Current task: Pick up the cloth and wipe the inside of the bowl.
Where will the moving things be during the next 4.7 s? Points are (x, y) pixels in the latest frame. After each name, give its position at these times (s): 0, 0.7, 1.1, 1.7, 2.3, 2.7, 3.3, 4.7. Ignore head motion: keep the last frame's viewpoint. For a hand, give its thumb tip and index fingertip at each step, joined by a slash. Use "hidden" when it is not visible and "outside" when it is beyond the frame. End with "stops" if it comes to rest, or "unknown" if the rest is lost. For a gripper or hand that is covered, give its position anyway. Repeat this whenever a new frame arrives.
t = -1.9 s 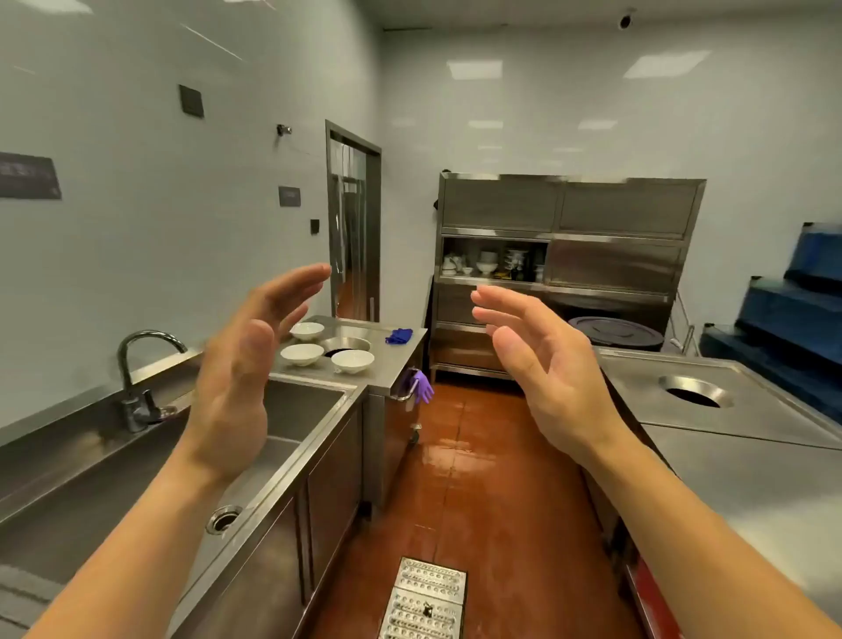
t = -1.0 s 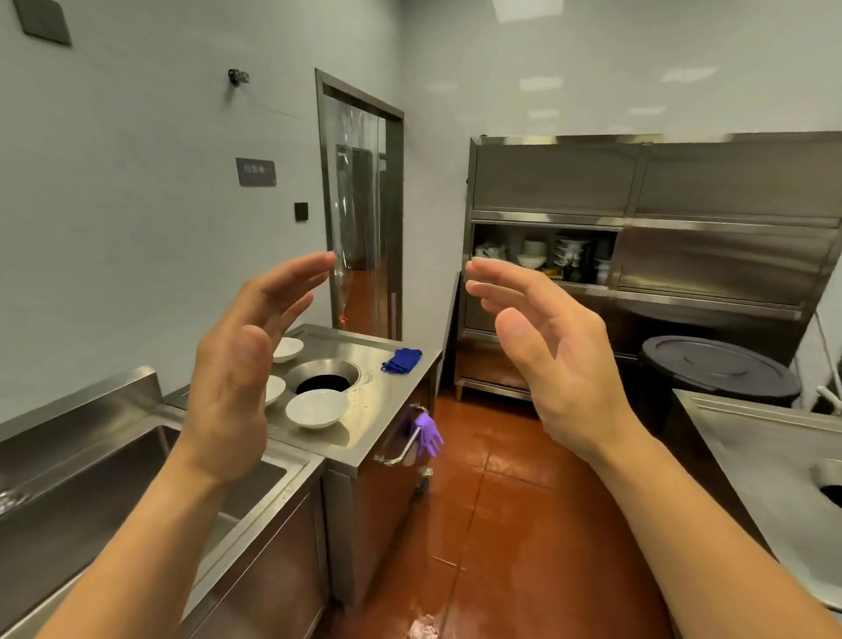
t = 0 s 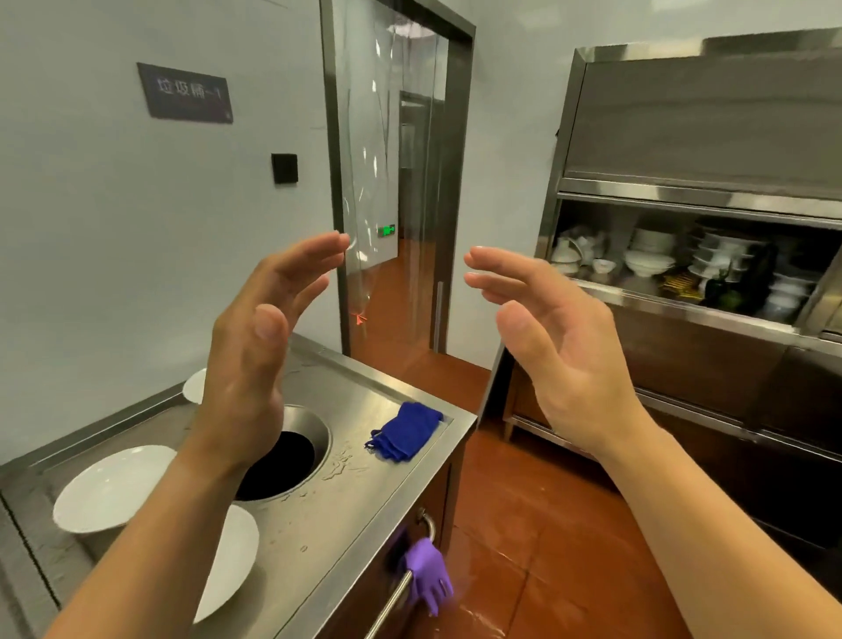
blue cloth: (405, 431) (405, 431) (405, 431) (408, 432) (356, 334) (242, 384) (202, 456) (161, 441)
white bowl: (221, 556) (221, 556) (221, 556) (221, 556) (221, 556) (221, 556) (199, 569) (164, 436)
left hand: (275, 285)/(342, 227) (369, 317)/(366, 312) (381, 369)/(377, 368) (396, 438)/(387, 443) (342, 337)/(326, 324) (200, 408)/(159, 400) (150, 585)/(137, 593) (120, 438)/(127, 440)
right hand: (511, 293)/(472, 248) (418, 317)/(405, 310) (405, 358)/(395, 356) (403, 429)/(395, 426) (341, 350)/(337, 344) (232, 390)/(227, 385) (199, 454)/(197, 449) (166, 457)/(156, 462)

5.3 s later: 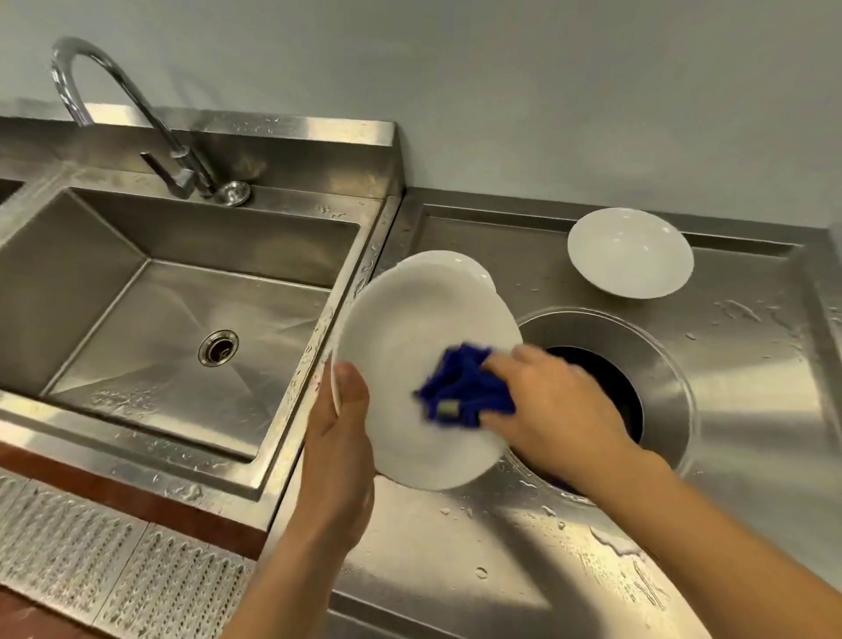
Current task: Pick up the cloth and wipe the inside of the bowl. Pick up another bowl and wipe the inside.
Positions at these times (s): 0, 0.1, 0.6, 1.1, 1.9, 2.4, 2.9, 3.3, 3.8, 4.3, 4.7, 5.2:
blue cloth: (463, 387) (464, 324) (482, 335) (498, 337) (496, 402) (489, 391) (499, 301) (491, 295) (488, 255) (462, 296) (459, 329) (485, 290)
white bowl: (428, 374) (452, 385) (494, 394) (513, 395) (441, 447) (438, 467) (437, 491) stops
white bowl: (447, 261) (447, 261) (447, 261) (447, 261) (447, 261) (447, 261) (447, 261) (432, 306) (440, 277) (433, 267) (435, 288) (465, 330)
left hand: (345, 367)/(366, 332) (382, 378)/(400, 343) (427, 377)/(446, 350) (452, 374)/(479, 353) (378, 412)/(393, 403) (377, 419)/(394, 417) (393, 326)/(403, 321) (411, 320)/(399, 317) (393, 264)/(395, 263) (366, 257)/(376, 252) (360, 277)/(369, 262) (377, 308)/(392, 290)
right hand: (478, 410)/(483, 387) (473, 349)/(485, 317) (483, 356)/(495, 323) (501, 354)/(509, 319) (489, 375)/(489, 366) (486, 365)/(486, 356) (498, 275)/(502, 263) (488, 276)/(490, 264) (489, 247)/(490, 251) (452, 298)/(466, 293) (454, 336)/(476, 334) (491, 293)/(507, 284)

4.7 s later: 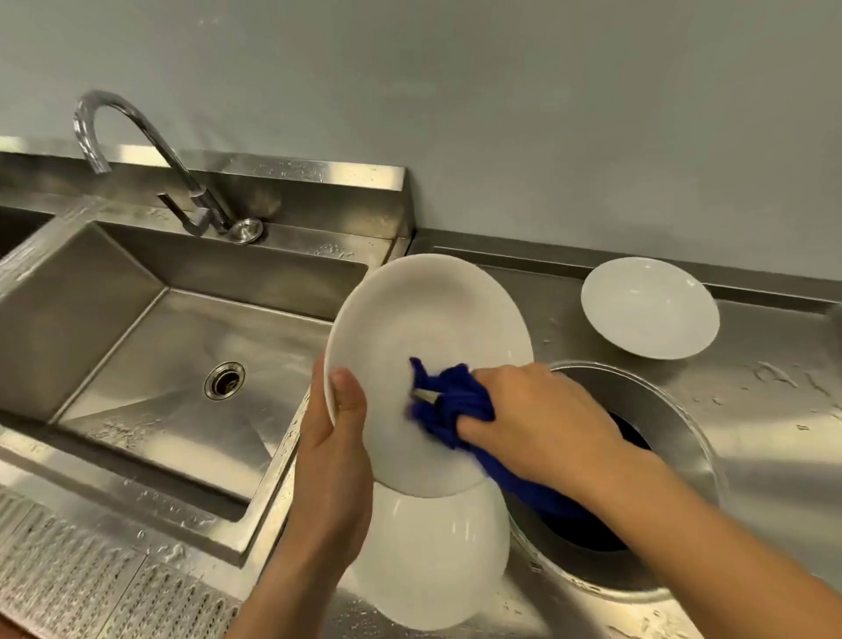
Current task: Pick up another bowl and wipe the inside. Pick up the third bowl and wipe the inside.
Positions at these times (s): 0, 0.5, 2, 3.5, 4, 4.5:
blue cloth: (457, 408) (484, 370) (475, 510) (530, 485) (740, 311) (696, 320)
white bowl: (428, 373) (455, 432) (422, 522) stops
left hand: (342, 366)/(359, 337) (353, 414)/(380, 373) (354, 502)/(358, 490) (408, 404)/(406, 379) (655, 263)/(677, 261) (612, 322)/(606, 317)
right hand: (450, 416)/(474, 415) (490, 375)/(509, 363) (469, 484)/(490, 509) (534, 449)/(536, 467) (737, 290)/(751, 284) (706, 297)/(706, 300)

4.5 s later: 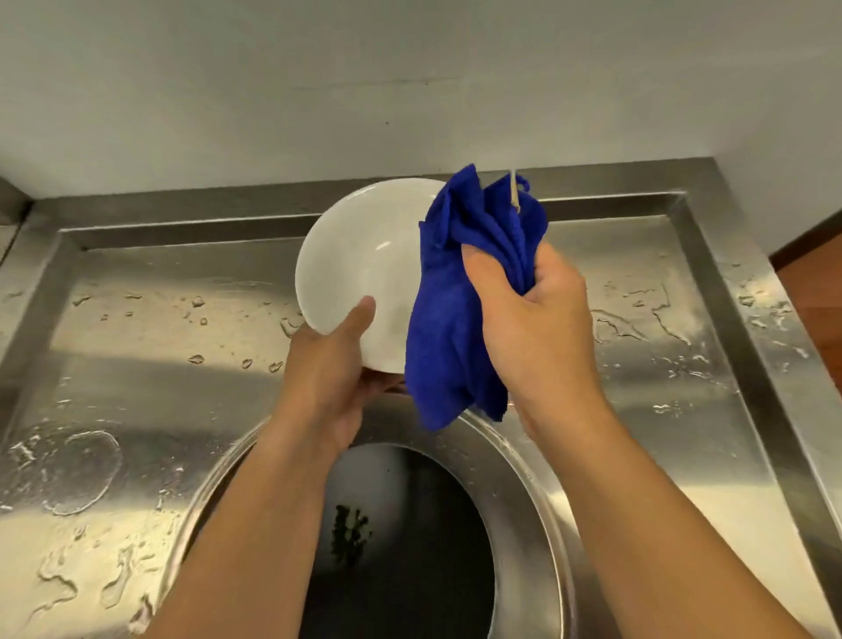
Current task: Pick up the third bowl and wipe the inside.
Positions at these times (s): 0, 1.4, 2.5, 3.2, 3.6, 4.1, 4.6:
blue cloth: (460, 290) outside outside outside outside outside hidden
white bowl: (382, 274) hidden outside outside outside outside outside
right hand: (468, 238)/(468, 246) outside outside outside outside outside unknown

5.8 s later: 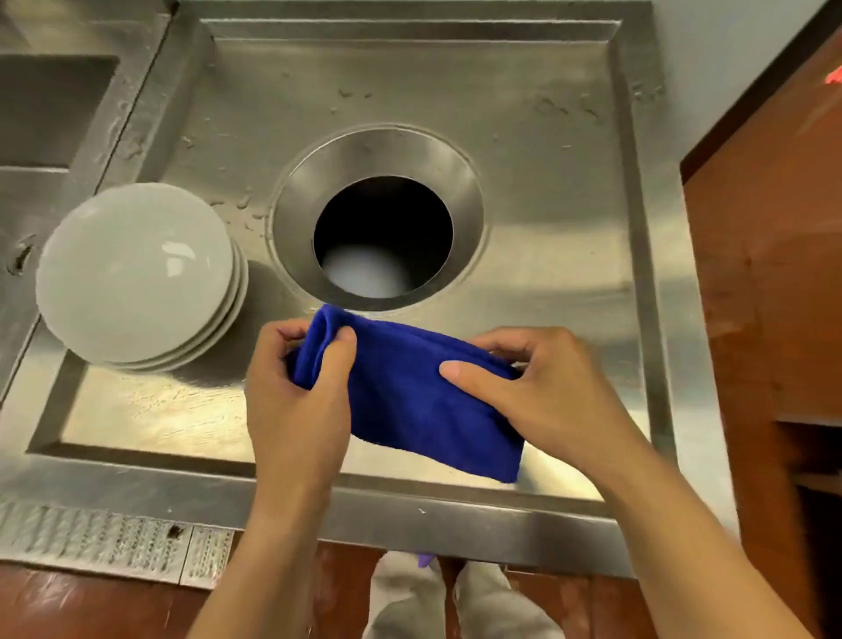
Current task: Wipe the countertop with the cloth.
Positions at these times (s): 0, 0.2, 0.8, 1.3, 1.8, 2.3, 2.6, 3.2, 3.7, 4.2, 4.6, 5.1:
blue cloth: (408, 393) (390, 392) (393, 354) (493, 349) (554, 271) (555, 159) (556, 109) (551, 70) (506, 76) (359, 74) (263, 75) (222, 83)
left hand: (339, 327)/(331, 335) (340, 346)/(327, 342) (384, 339)/(366, 301) (484, 336)/(460, 299) (538, 259)/(507, 228) (543, 154)/(519, 125) (544, 98)/(521, 71) (540, 47)/(516, 14) (498, 54)/(483, 22) (356, 59)/(339, 32) (260, 59)/(242, 33) (218, 66)/(196, 39)
right hand: (446, 361)/(446, 360) (431, 362)/(434, 346) (402, 342)/(421, 306) (510, 339)/(524, 305) (565, 255)/(582, 218) (567, 145)/(592, 116) (569, 96)/(603, 61) (561, 45)/(592, 11) (516, 50)/(548, 25) (367, 50)/(395, 24) (273, 52)/(296, 17) (234, 63)/(249, 28)

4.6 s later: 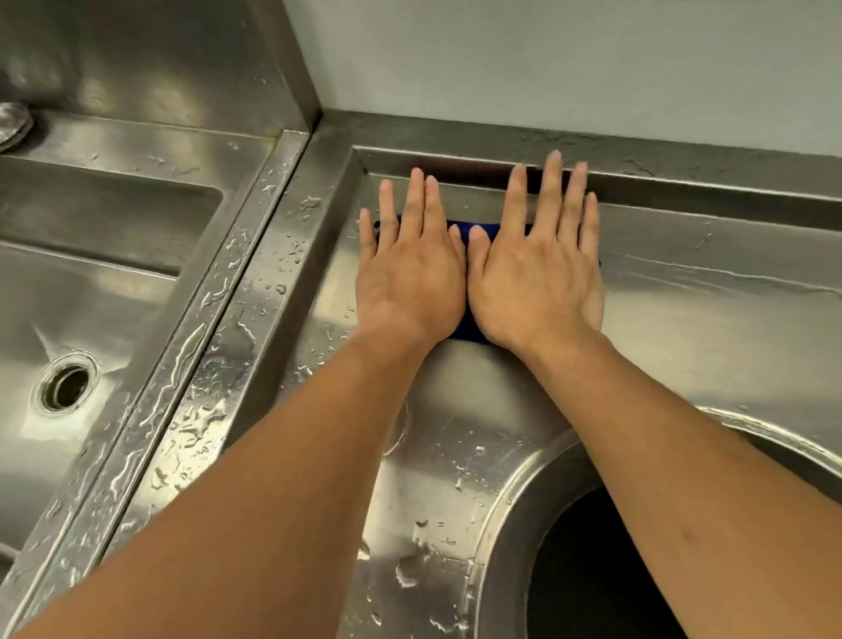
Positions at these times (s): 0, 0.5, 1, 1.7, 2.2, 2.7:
blue cloth: (468, 279) (393, 289) (356, 382) (302, 536) (274, 593) outside
left hand: (448, 226)/(421, 175) (378, 237)/(348, 185) (352, 320)/(333, 258) (307, 479)/(308, 374) outside/(289, 468) outside/(95, 408)
right hand: (482, 226)/(531, 166) (408, 236)/(441, 175) (379, 326)/(415, 256) (333, 454)/(368, 365) (298, 585)/(341, 456) (142, 613)/(230, 404)

